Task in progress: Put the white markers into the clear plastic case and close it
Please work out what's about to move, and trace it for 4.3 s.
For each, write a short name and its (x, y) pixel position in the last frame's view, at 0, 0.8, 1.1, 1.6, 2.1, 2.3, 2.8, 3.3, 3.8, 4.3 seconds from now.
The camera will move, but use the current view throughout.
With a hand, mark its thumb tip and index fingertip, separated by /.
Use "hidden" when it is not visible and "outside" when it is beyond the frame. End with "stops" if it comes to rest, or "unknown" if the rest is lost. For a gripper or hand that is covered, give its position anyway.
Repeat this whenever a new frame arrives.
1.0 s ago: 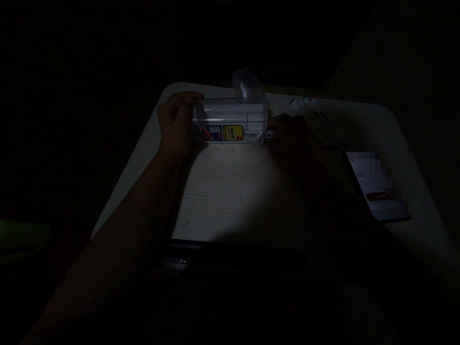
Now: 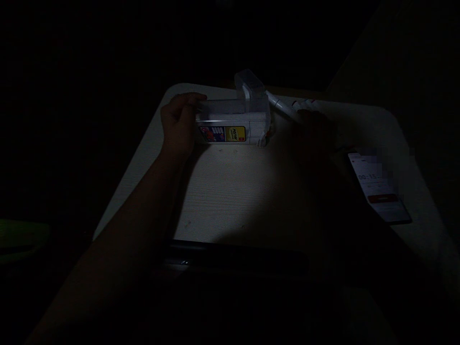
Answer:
white marker with green tip: (288, 112) (296, 123) (306, 124) stops
white marker with purple tip: hidden hidden hidden hidden (246, 123) (252, 122) (255, 122) (251, 122) (252, 122) (287, 120)
right hand: (296, 126)/(296, 117) (289, 134)/(286, 127) (290, 134)/(296, 122) (269, 132)/(257, 119) (267, 132)/(266, 130) (272, 127)/(271, 118) (273, 128)/(268, 122) (271, 136)/(263, 119) (269, 135)/(261, 121) (290, 128)/(291, 125)

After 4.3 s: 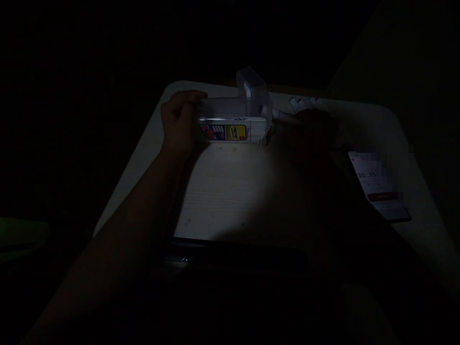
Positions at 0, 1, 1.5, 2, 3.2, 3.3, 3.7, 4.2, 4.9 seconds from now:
white marker with purple tip: (287, 118) hidden hidden hidden (305, 126) stops
white marker with blue tip: hidden hidden hidden hidden hidden hidden (245, 121) (251, 122) (262, 117)

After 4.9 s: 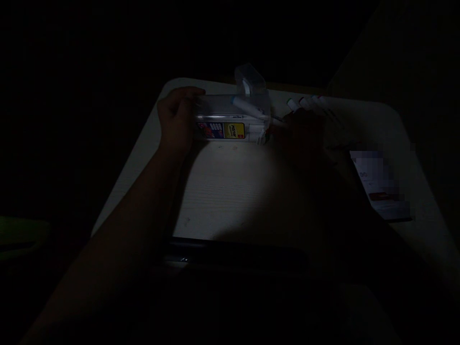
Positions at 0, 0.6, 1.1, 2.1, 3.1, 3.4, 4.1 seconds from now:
white marker with blue tip: (262, 115) (276, 120) (287, 123) (292, 129) (297, 129) stops
right hand: (266, 125)/(279, 125) (266, 124)/(283, 126) (281, 129)/(285, 115) (284, 130)/(280, 131) (274, 128)/(266, 124) (266, 131)/(257, 124) (271, 131)/(259, 121)

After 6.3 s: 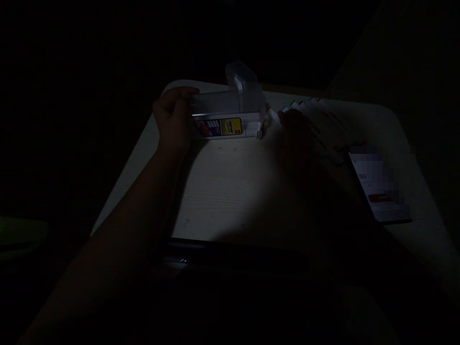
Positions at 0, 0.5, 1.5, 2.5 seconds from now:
right hand: (284, 134)/(276, 116) (268, 136)/(255, 117) (258, 138)/(256, 134) (263, 141)/(255, 132)

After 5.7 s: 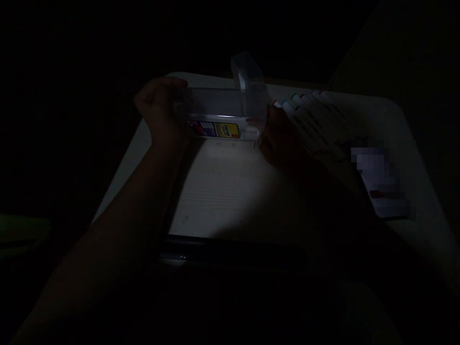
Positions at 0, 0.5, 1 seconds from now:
right hand: (259, 137)/(246, 122) (257, 139)/(250, 127) (246, 140)/(251, 129)

